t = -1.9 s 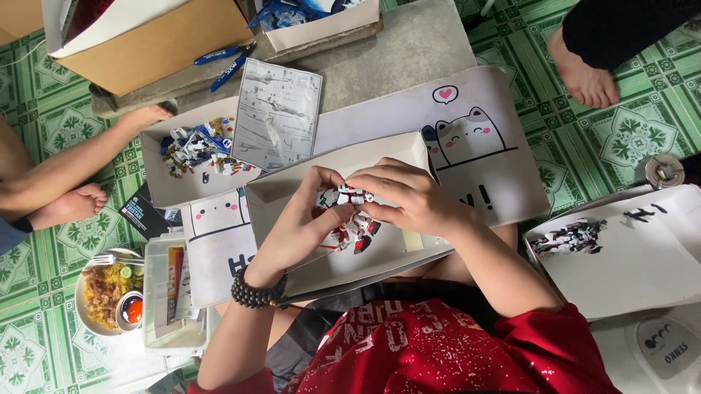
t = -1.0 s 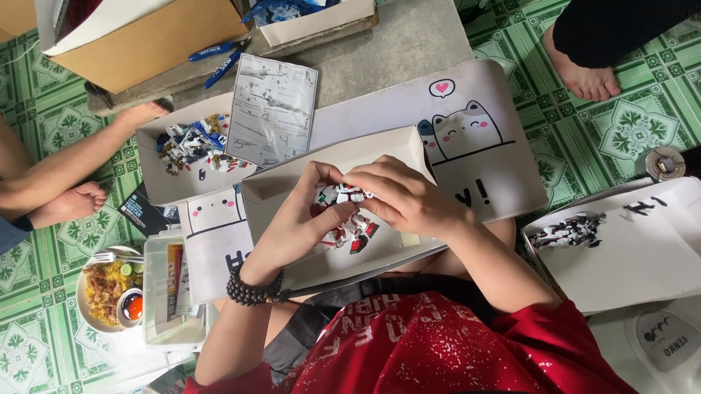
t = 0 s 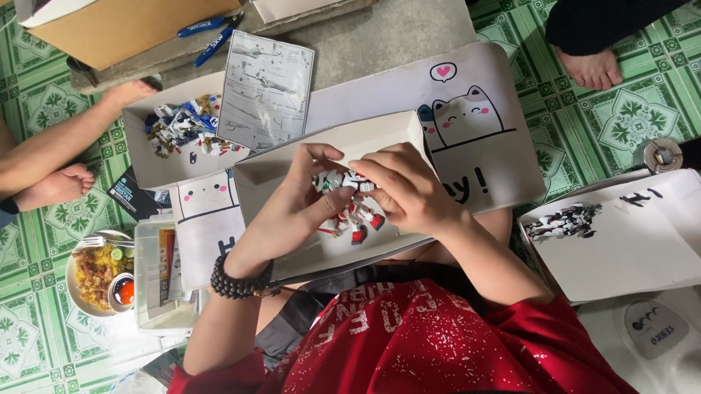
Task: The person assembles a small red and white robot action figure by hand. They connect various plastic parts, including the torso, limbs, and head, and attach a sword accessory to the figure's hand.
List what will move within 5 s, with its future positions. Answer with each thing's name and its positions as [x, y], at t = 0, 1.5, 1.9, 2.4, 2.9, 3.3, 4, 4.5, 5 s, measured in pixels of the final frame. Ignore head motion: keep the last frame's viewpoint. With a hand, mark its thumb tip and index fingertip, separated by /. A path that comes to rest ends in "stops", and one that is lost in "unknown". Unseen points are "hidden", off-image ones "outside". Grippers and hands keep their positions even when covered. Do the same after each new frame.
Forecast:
red and white robot figure: [347, 199] [374, 182] [367, 195] [374, 205] [376, 196] stops
red V-shaped head fin: hidden [324, 218] [322, 207] [325, 218] [319, 205] [323, 212] [333, 188] stops
left hand: [344, 192]/[337, 156] [324, 223]/[324, 222] [334, 215]/[328, 216] [335, 217]/[332, 217] [322, 220]/[335, 203] [321, 209]/[328, 211] [320, 187]/[324, 198] [322, 188]/[322, 201] [330, 191]/[329, 199]
right hand: [366, 190]/[349, 165] [368, 194]/[372, 176] [362, 215]/[369, 187] [365, 228]/[372, 184] [369, 217]/[378, 178] [362, 221]/[373, 181] [362, 214]/[371, 182] [360, 212]/[371, 186] [361, 216]/[367, 198]

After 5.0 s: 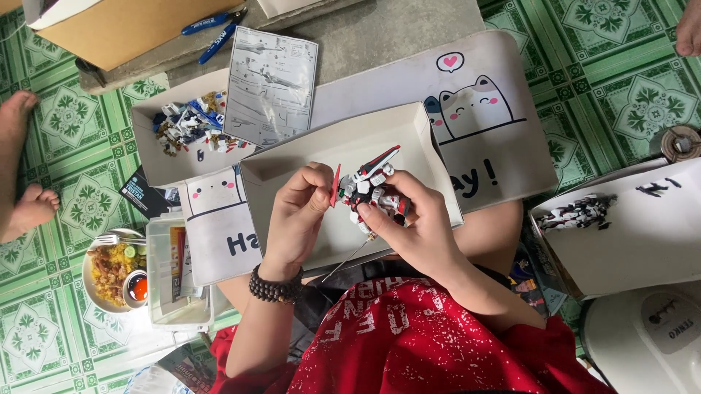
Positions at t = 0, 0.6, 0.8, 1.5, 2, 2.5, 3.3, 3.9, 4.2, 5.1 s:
red and white robot figure: [370, 193] [372, 192] [375, 196] [389, 205] [382, 212] [391, 181] [399, 167] [423, 148] stops
red V-shaped head fin: [335, 187] [342, 185] [351, 193] [363, 204] [356, 209] [361, 178] [381, 159] [403, 136] stops
white scabbard with red and gold tips: [288, 188] [288, 188] [288, 188] [288, 188] [288, 188] [288, 188] [320, 201] [311, 199] stops
left hand: [328, 186]/[328, 194] [336, 192]/[334, 199] [347, 200]/[343, 203] [359, 219]/[354, 218] [351, 221]/[348, 204] [284, 185]/[306, 163] [312, 202]/[311, 204] [314, 206]/[313, 198] stops
right hand: [359, 211]/[366, 193] [362, 214]/[365, 189] [363, 222]/[361, 186] [357, 234]/[362, 190] [351, 238]/[357, 189] [359, 200]/[370, 169] [380, 171]/[389, 147] [388, 153]/[416, 121] [390, 153]/[418, 121] [404, 151]/[425, 120]

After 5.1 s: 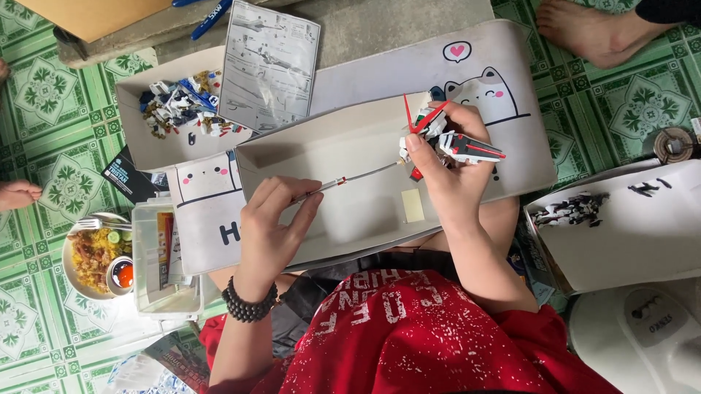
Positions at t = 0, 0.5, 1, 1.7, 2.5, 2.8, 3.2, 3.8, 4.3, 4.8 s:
red and white robot figure: [435, 140] [432, 144] [436, 144] [428, 144] [460, 157] [458, 171] [460, 173] [456, 173] [451, 124] [344, 135]
red V-shaped head fin: [416, 126] [412, 131] [418, 128] [410, 128] [454, 147] [453, 172] [454, 175] [450, 173] [455, 105] [332, 109]
white scabbard with red and gold tips: [320, 189] [329, 189] [334, 190] [334, 199] [317, 207] [310, 208] [313, 208] [320, 207] [316, 198] [332, 221]
left hand: [320, 194]/[320, 187] [327, 192]/[329, 187] [331, 195]/[333, 195] [334, 204]/[329, 205] [312, 212]/[307, 211] [310, 208]/[309, 208] [312, 209]/[311, 208] [318, 208]/[318, 206] [321, 209]/[318, 200] [326, 148]/[328, 137]
right hand: [413, 142]/[437, 110] [408, 146]/[433, 115] [407, 142]/[438, 111] [406, 142]/[434, 115] [439, 153]/[478, 123] [434, 173]/[484, 135] [435, 179]/[487, 139] [435, 180]/[483, 143] [442, 120]/[464, 95] [352, 129]/[360, 85]

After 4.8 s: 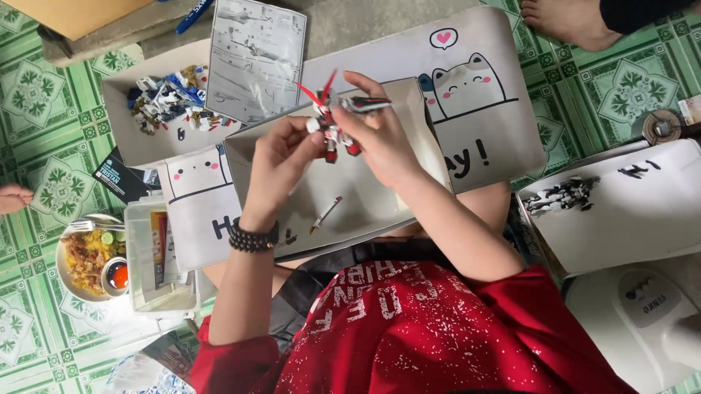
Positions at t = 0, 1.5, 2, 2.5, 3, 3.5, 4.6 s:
red and white robot figure: [334, 125] [319, 140] [322, 128] [330, 118] [332, 121] [347, 114] [343, 119]
red V-shaped head fin: [321, 98] [296, 123] [305, 101] [326, 108] [330, 101] [332, 99] [334, 105]
left hand: [317, 139]/[319, 128] [302, 153]/[296, 140] [318, 150]/[299, 103] [293, 136]/[303, 111] [315, 163]/[308, 139] [339, 118]/[338, 114] [337, 131]/[330, 120]
right hand: [342, 118]/[349, 74] [333, 158]/[327, 116] [331, 154]/[337, 100] [334, 130]/[335, 97] [339, 128]/[333, 100] [336, 129]/[335, 96] [342, 130]/[343, 107]

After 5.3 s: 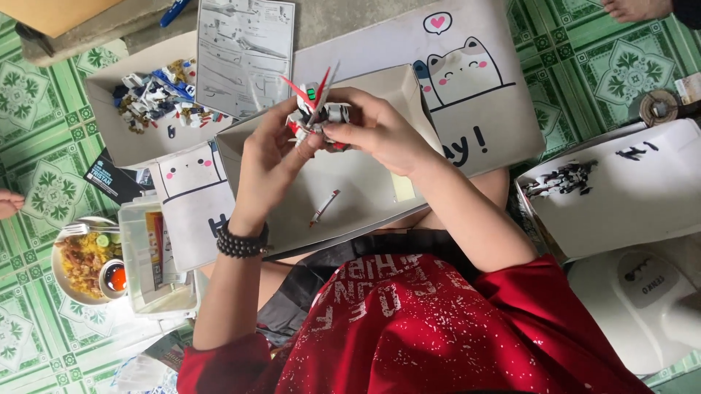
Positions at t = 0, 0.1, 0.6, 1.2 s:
red and white robot figure: [317, 118] [314, 119] [304, 112] [308, 116]
red V-shaped head fin: [312, 102] [310, 102] [288, 91] [291, 95]
left hand: [322, 141]/[300, 96] [316, 136]/[301, 100] [305, 123]/[293, 96] [307, 133]/[297, 102]
right hand: [327, 126]/[321, 99] [331, 127]/[324, 99] [332, 128]/[328, 100] [342, 125]/[325, 98]

